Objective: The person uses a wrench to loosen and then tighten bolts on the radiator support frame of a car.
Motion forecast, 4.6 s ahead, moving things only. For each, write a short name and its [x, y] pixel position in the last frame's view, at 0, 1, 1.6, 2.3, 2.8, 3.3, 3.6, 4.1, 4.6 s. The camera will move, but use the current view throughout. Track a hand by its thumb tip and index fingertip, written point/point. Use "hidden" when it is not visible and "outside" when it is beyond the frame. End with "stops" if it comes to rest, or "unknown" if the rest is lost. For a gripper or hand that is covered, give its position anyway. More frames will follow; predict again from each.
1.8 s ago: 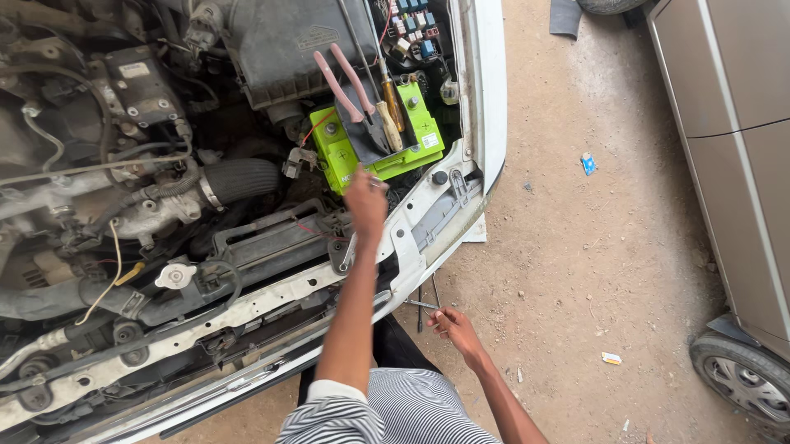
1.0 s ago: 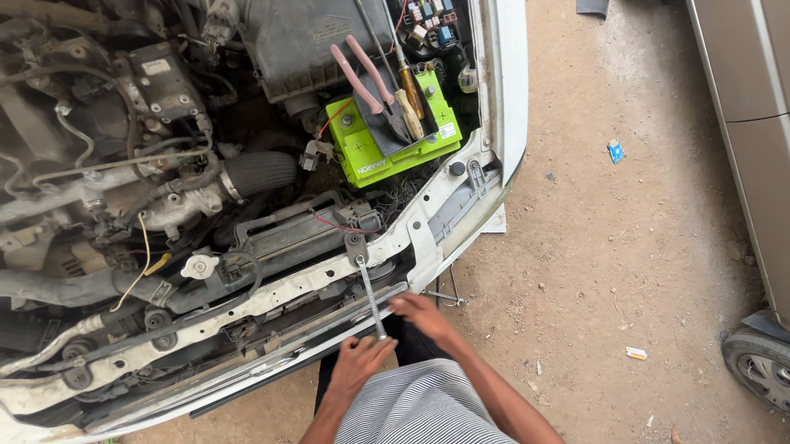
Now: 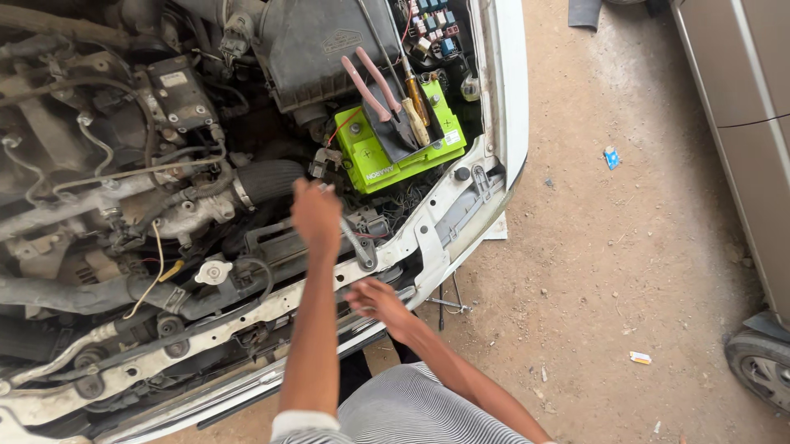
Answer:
silver ring wrench: [348, 231] [402, 283] [358, 308] [323, 265] [325, 257] [367, 260] [397, 278] [401, 266] [399, 263]
left hand: [328, 188]/[322, 188] [431, 314]/[438, 303] [340, 376]/[346, 358] [276, 262]/[269, 273] [282, 241]/[276, 252] [343, 355]/[343, 358] [348, 311]/[347, 308] [352, 260]/[352, 256] [362, 257]/[358, 255]
right hand: [360, 284]/[352, 290] [445, 286]/[435, 293] [361, 313]/[348, 318] [324, 262]/[306, 256] [326, 250]/[307, 246] [371, 283]/[374, 300] [408, 281]/[421, 298] [408, 265]/[428, 282] [406, 261]/[429, 273]

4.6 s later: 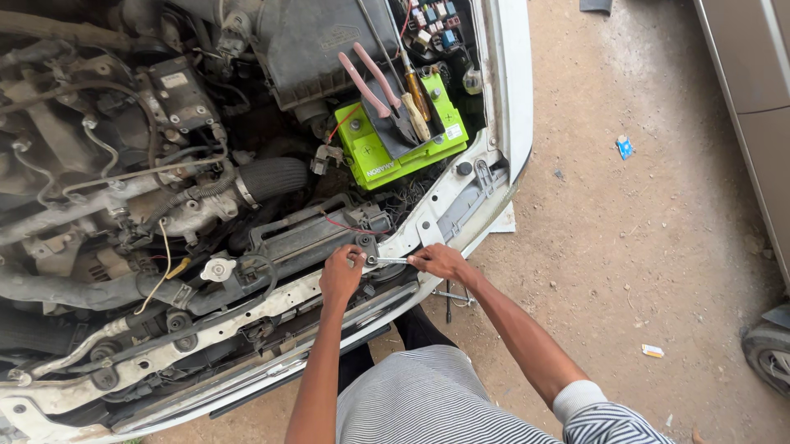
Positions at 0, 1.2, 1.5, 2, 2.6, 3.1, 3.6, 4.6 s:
silver ring wrench: [401, 260] [401, 278] [399, 278] [392, 277] [395, 255] [392, 248] [391, 249] [400, 258]
left hand: [364, 255]/[360, 253] [363, 251]/[359, 257] [370, 265]/[360, 267] [321, 273]/[322, 273] [357, 260]/[351, 261] [363, 263]/[353, 265] [365, 261]/[354, 273] [369, 260]/[356, 274]
right hand: [408, 258]/[432, 270] [404, 280]/[412, 294] [403, 277]/[410, 288] [403, 277]/[399, 277] [395, 251]/[411, 249] [393, 247]/[411, 242] [392, 247]/[417, 241] [410, 252]/[422, 247]

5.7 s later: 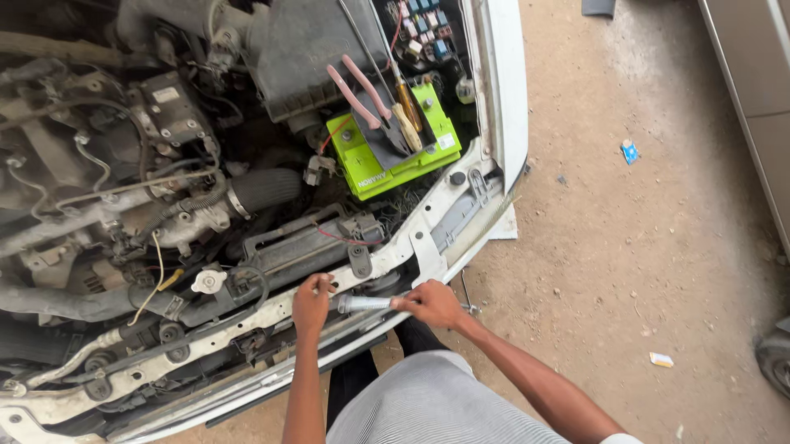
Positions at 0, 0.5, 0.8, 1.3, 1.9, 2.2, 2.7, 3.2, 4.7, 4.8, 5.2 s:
silver ring wrench: [377, 303] [389, 269] [392, 263] [387, 255] [391, 259] [394, 254] [392, 257] [395, 265] [399, 352] [398, 370] outside
left hand: [325, 277]/[332, 279] [352, 268]/[346, 268] [360, 270]/[353, 273] [359, 267]/[352, 278] [362, 268]/[352, 279] [362, 263]/[352, 278] [362, 267]/[348, 285] [363, 270]/[352, 283] [262, 423]/[272, 421] [260, 442]/[269, 439] outside
right hand: [394, 296]/[417, 310] [399, 273]/[414, 278] [401, 264]/[416, 262] [395, 255]/[416, 243] [396, 256]/[422, 245] [402, 257]/[415, 244] [401, 262]/[414, 251] [403, 262]/[422, 259] [411, 359]/[430, 365] [411, 378]/[432, 384] outside

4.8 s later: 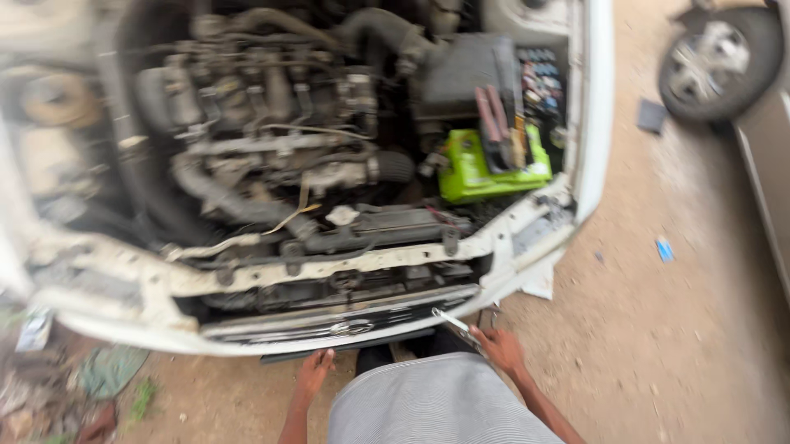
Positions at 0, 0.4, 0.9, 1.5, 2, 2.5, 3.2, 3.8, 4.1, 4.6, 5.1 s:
silver ring wrench: [458, 323] [431, 376] [337, 438] outside [58, 303] [65, 269] [55, 266] [80, 260] [86, 259] [62, 271] [56, 273]
left hand: [336, 344]/[338, 349] [300, 433]/[305, 428] outside outside outside [0, 261]/[9, 259] outside/[4, 241] [26, 247]/[14, 252] [34, 248]/[21, 253] [32, 243]/[17, 243] outside
right hand: [471, 328]/[482, 346] [442, 382]/[464, 397] outside outside [72, 311]/[97, 318] [67, 278]/[84, 300] [58, 276]/[73, 300] [82, 265]/[110, 281] [84, 269]/[113, 278] [56, 289]/[74, 311] [55, 289]/[68, 299]

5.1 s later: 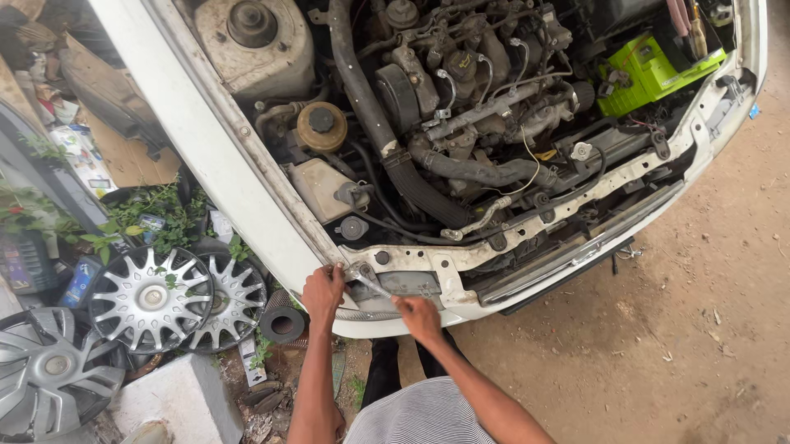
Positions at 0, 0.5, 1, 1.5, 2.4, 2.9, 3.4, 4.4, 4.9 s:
silver ring wrench: [378, 290] [394, 269] [391, 263] [391, 257] [394, 259] [392, 262] [397, 266] [388, 287] [372, 302]
left hand: [341, 264]/[341, 277] [356, 268]/[349, 289] [362, 266]/[350, 290] [362, 263]/[347, 278] [362, 266]/[353, 282] [364, 268]/[355, 282] [367, 272]/[351, 279] [358, 272]/[342, 283] [345, 263]/[341, 285]
right hand: [393, 301]/[395, 308] [410, 273]/[422, 274] [403, 265]/[418, 265] [402, 255]/[421, 251] [402, 258]/[419, 255] [404, 259]/[424, 260] [408, 267]/[424, 265] [400, 292]/[413, 312] [387, 310]/[400, 329]

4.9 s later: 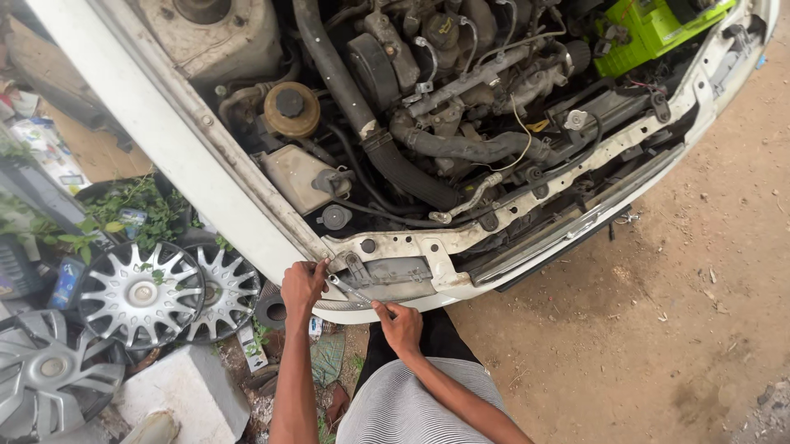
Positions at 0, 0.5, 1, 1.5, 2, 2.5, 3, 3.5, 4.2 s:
silver ring wrench: [358, 295] [381, 259] [385, 255] [373, 283] [368, 284] [369, 285] [363, 286] [424, 299] [424, 301]
left hand: [327, 257]/[325, 279] [345, 257]/[336, 281] [353, 255]/[335, 267] [351, 261]/[331, 266] [348, 258]/[331, 270] [349, 259]/[333, 272] [318, 261]/[315, 270] [352, 269]/[345, 256] [353, 266]/[344, 256]
right hand: [373, 303]/[389, 320] [395, 262]/[409, 265] [398, 257]/[412, 258] [383, 291]/[390, 306] [382, 291]/[390, 310] [384, 294]/[390, 314] [384, 293]/[386, 295] [440, 304]/[457, 326] [441, 308]/[461, 327]

